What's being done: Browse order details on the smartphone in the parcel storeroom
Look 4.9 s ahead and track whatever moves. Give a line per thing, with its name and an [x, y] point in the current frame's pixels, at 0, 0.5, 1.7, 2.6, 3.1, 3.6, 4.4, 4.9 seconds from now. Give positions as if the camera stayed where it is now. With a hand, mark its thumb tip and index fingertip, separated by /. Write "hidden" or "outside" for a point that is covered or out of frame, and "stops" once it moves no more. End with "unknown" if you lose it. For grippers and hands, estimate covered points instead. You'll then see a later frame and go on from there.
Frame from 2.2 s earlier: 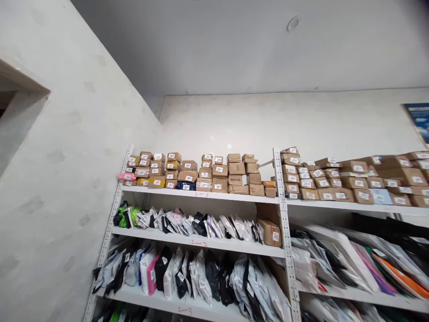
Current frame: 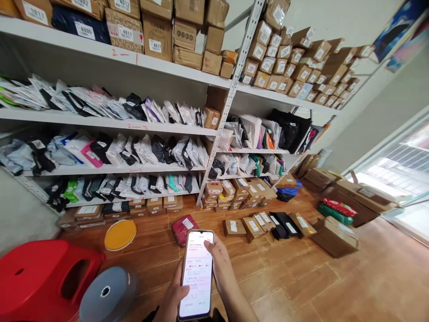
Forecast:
right hand: [204, 239]/[198, 237] [200, 239]/[204, 233] [206, 264]/[196, 256] [203, 262]/[195, 255] [203, 260]/[195, 253] [203, 262]/[196, 252] [204, 263]/[196, 252] [201, 260]/[194, 249]

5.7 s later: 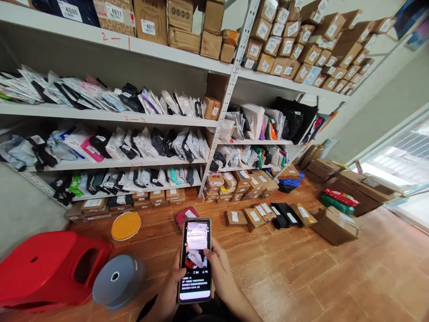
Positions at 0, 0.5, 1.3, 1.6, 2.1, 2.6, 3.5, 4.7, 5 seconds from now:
smartphone: [196, 259] [196, 260] [196, 263] [196, 264] [198, 267] [199, 268] [202, 272] [200, 273] [199, 274]
left hand: [186, 266]/[188, 240] [186, 267]/[185, 241] [187, 270]/[185, 243] [186, 271]/[187, 242] [190, 274]/[192, 247] [190, 275]/[192, 246] [191, 277]/[188, 246] [189, 278]/[188, 249] [188, 281]/[187, 250]
right hand: [204, 248]/[195, 240] [204, 249]/[196, 240] [204, 252]/[196, 242] [206, 249]/[199, 234] [207, 272]/[195, 235] [217, 268]/[210, 227] [216, 270]/[206, 228] [211, 253]/[211, 230] [205, 267]/[200, 244]

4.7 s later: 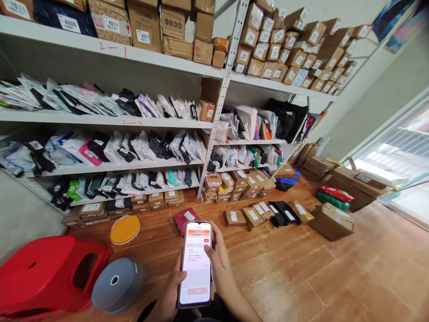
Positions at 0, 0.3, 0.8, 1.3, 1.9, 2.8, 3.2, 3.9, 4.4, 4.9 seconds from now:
smartphone: [196, 263] [195, 264] [191, 263] [182, 256] [190, 269] [191, 264] stops
left hand: [186, 268]/[186, 244] [185, 269]/[185, 244] [181, 268]/[178, 245] [171, 261]/[172, 241] [172, 266]/[179, 248] [173, 262]/[181, 244] [176, 264]/[185, 243] unknown
right hand: [206, 243]/[206, 223] [200, 256]/[196, 236] [197, 260]/[194, 238] [176, 298]/[193, 235] [208, 250]/[176, 248] [209, 247]/[178, 245] [217, 245]/[174, 244] unknown

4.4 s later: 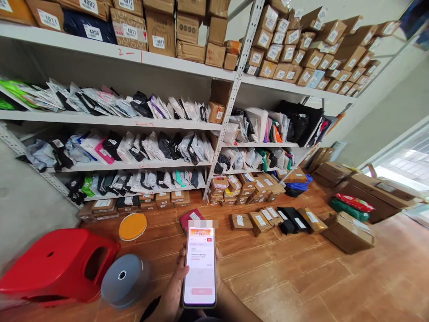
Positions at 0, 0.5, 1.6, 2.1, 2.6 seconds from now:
left hand: [184, 263]/[189, 251] [186, 263]/[187, 246] [186, 259]/[185, 244] [187, 258]/[186, 246] [185, 256]/[189, 241]

